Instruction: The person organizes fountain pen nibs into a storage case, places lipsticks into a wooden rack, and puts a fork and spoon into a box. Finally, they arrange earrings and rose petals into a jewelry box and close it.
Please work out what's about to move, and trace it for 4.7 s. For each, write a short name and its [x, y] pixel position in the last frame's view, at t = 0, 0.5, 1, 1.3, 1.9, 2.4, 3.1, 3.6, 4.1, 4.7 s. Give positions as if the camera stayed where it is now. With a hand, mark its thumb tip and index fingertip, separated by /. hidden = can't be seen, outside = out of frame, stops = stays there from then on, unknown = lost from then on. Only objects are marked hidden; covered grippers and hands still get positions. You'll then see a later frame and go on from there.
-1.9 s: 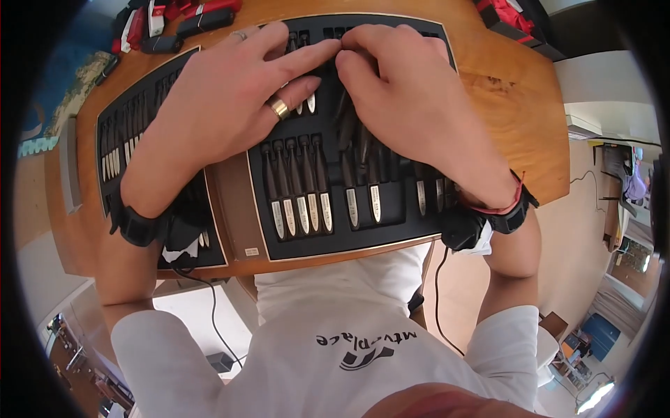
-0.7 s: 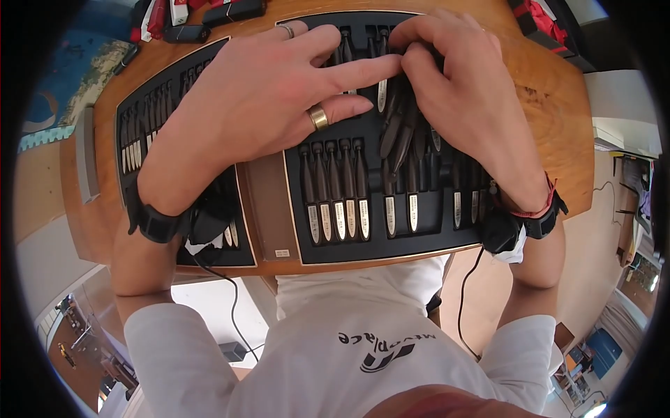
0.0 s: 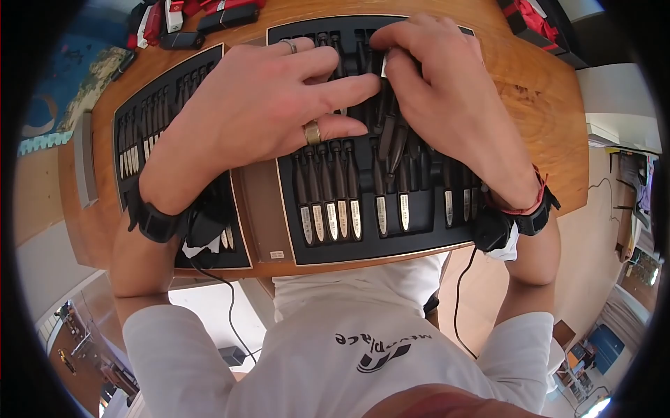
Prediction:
dark pen nib with silver tip: [366, 65] [365, 55] [372, 66] [382, 64] [371, 48] [367, 47] [371, 64] [374, 63] [388, 78] [382, 69]
left hand: [344, 131]/[368, 85] [349, 126]/[362, 66] [354, 133]/[358, 60] [347, 106]/[358, 66] [342, 46]/[311, 50] [337, 58]/[305, 79] [353, 90]/[324, 97] [369, 121]/[342, 82] [364, 113]/[355, 71] [364, 111]/[366, 65]
right hand: [401, 53]/[388, 44] [401, 56]/[379, 45] [413, 46]/[401, 41] [420, 45]/[407, 39] [415, 49]/[407, 46] [410, 55]/[399, 40] [401, 72]/[393, 63] [396, 78]/[396, 68] [400, 70]/[386, 51] [408, 55]/[382, 33]

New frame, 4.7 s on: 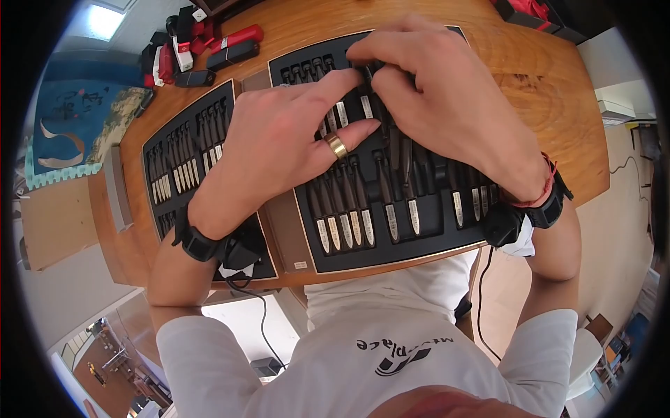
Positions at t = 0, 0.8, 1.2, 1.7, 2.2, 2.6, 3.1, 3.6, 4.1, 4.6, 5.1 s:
dark pen nib with silver tip: [374, 99] [374, 99] [370, 85] [377, 82] [370, 29] [380, 47] [380, 55] [384, 62] [382, 59] [380, 72] [366, 67]
left hand: [363, 126]/[356, 83] [353, 129]/[354, 101] [353, 134]/[355, 112] [355, 133]/[350, 115] [356, 131]/[339, 118] [359, 129]/[340, 106] [357, 129]/[355, 57] [363, 129]/[368, 58] [365, 126]/[374, 59] [368, 125]/[370, 67] [360, 116]/[356, 56]
right hand: [390, 67]/[364, 50] [402, 35]/[389, 21] [382, 81]/[400, 68] [391, 89]/[410, 82] [381, 25]/[389, 27] [395, 35]/[412, 33] [401, 43]/[422, 40] [408, 53]/[419, 45] [405, 60]/[404, 45] [398, 67]/[397, 54] [407, 40]/[398, 29]

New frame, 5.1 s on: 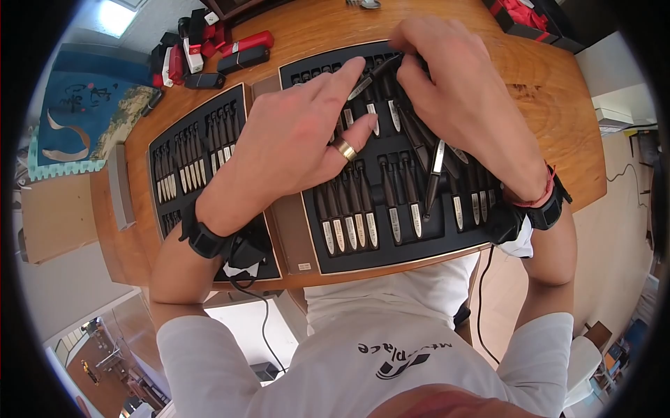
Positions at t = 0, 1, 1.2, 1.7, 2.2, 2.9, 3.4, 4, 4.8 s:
dark pen nib with silver tip: [374, 76] [378, 97] stops
dark pen nib with silver tip: hidden hidden hidden hidden hidden hidden [408, 70] [385, 79] [385, 109]
left hand: [366, 123]/[365, 66] [365, 135]/[374, 114] [366, 134]/[374, 113] [364, 133]/[375, 113] [365, 132]/[374, 114] [365, 134]/[372, 114] [365, 134]/[374, 114] [367, 131]/[376, 96] [365, 137]/[383, 106]
right hand: [413, 52]/[405, 41] [402, 70]/[374, 51] [403, 76]/[376, 56] [400, 60]/[390, 43] [396, 66]/[414, 64] [397, 75]/[406, 56] [407, 75]/[425, 65] [379, 56]/[393, 67] [410, 37]/[426, 53]

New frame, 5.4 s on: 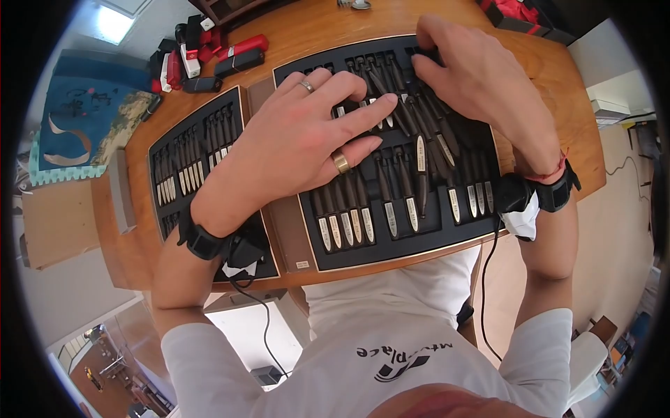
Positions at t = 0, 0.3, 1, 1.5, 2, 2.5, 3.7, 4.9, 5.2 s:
dark pen nib with silver tip: [390, 103] [400, 117] [400, 131] [388, 126] [385, 135] [381, 135] [399, 121] [374, 80] [373, 77]
left hand: [362, 143]/[391, 106] [370, 148]/[391, 106] [367, 146]/[402, 115] [362, 141]/[388, 106] [360, 141]/[385, 110] [353, 141]/[376, 131] [368, 152]/[393, 118] [360, 140]/[395, 107] [360, 134]/[383, 93]
right hand: [421, 56]/[434, 42] [417, 47]/[432, 44] [409, 59]/[421, 55] [408, 52]/[419, 50] stops

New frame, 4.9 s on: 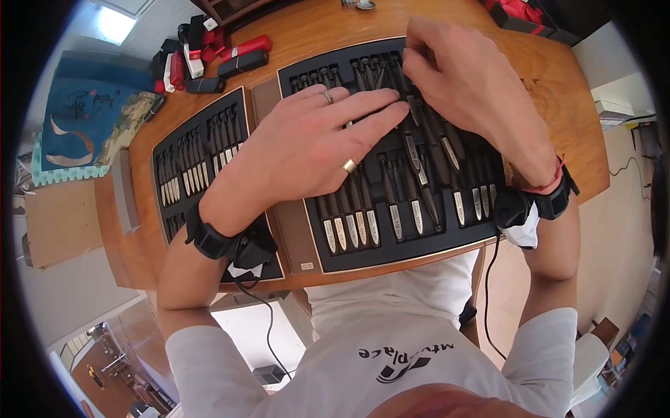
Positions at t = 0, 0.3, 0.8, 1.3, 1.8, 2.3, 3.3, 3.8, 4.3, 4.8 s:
dark pen nib with silver tip: [379, 82] [378, 79] [367, 82] [340, 55] [378, 89] [390, 87] [399, 77] [395, 78] [395, 94] [397, 95]
left hand: [364, 142]/[400, 109] [364, 136]/[388, 96] [360, 104]/[345, 89] [342, 71]/[329, 66] [370, 116]/[386, 101] [373, 123]/[398, 104] [382, 157]/[399, 112] [389, 170]/[401, 110] [393, 168]/[399, 116] [393, 173]/[398, 119]
right hand: [413, 50]/[425, 49] [412, 52]/[423, 52] [412, 51]/[424, 50] [393, 55]/[374, 41] [411, 51]/[399, 47] [420, 36]/[412, 38] [433, 30]/[426, 35] [408, 44]/[395, 43] [413, 58]/[409, 58] [398, 53]/[387, 45]

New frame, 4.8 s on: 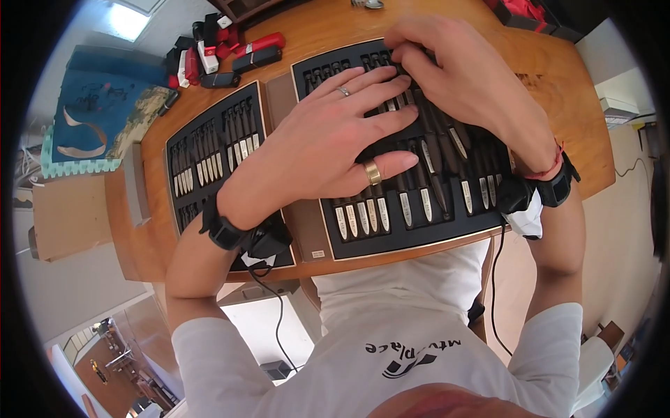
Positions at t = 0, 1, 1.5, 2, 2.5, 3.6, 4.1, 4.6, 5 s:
dark pen nib with silver tip: hidden [478, 88] [478, 93] [470, 71] [444, 68] [440, 80] stops
dark pen nib with silver tip: hidden hidden hidden hidden hidden [456, 41] [451, 55] [454, 68] hidden
left hand: [403, 161]/[407, 110] [391, 140]/[394, 107] [395, 143]/[406, 97] [400, 153]/[418, 100] [396, 153]/[415, 97] unknown
right hand: [406, 48]/[396, 40] [453, 51]/[460, 42] [466, 93]/[477, 74] [476, 71]/[477, 56] [458, 60]/[455, 47] [467, 57]/[470, 45] [454, 62]/[453, 42] [468, 42]/[470, 37] [475, 62]/[480, 60]

